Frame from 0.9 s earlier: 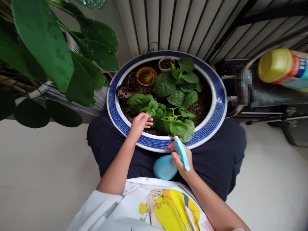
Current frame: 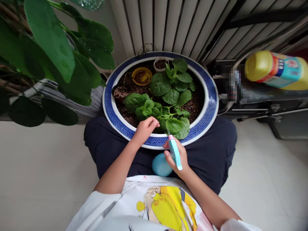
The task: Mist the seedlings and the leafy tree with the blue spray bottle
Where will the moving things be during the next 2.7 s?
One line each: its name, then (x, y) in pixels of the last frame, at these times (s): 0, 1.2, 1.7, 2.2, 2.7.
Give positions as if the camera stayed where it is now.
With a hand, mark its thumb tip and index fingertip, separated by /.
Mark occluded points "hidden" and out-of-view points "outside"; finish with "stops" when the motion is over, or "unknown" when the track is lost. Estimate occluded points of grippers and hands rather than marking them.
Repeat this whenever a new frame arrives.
blue spray bottle with pink nozzle: (166, 162) (175, 152) (176, 146) (175, 146) (191, 138)
left hand: (157, 121)/(158, 125) (175, 170)/(177, 131) (172, 159)/(182, 130) (172, 166)/(178, 128) (184, 173)/(185, 131)
right hand: (164, 151)/(165, 149) (168, 148)/(171, 138) (172, 146)/(173, 136) (172, 147)/(171, 134) (196, 125)/(189, 120)

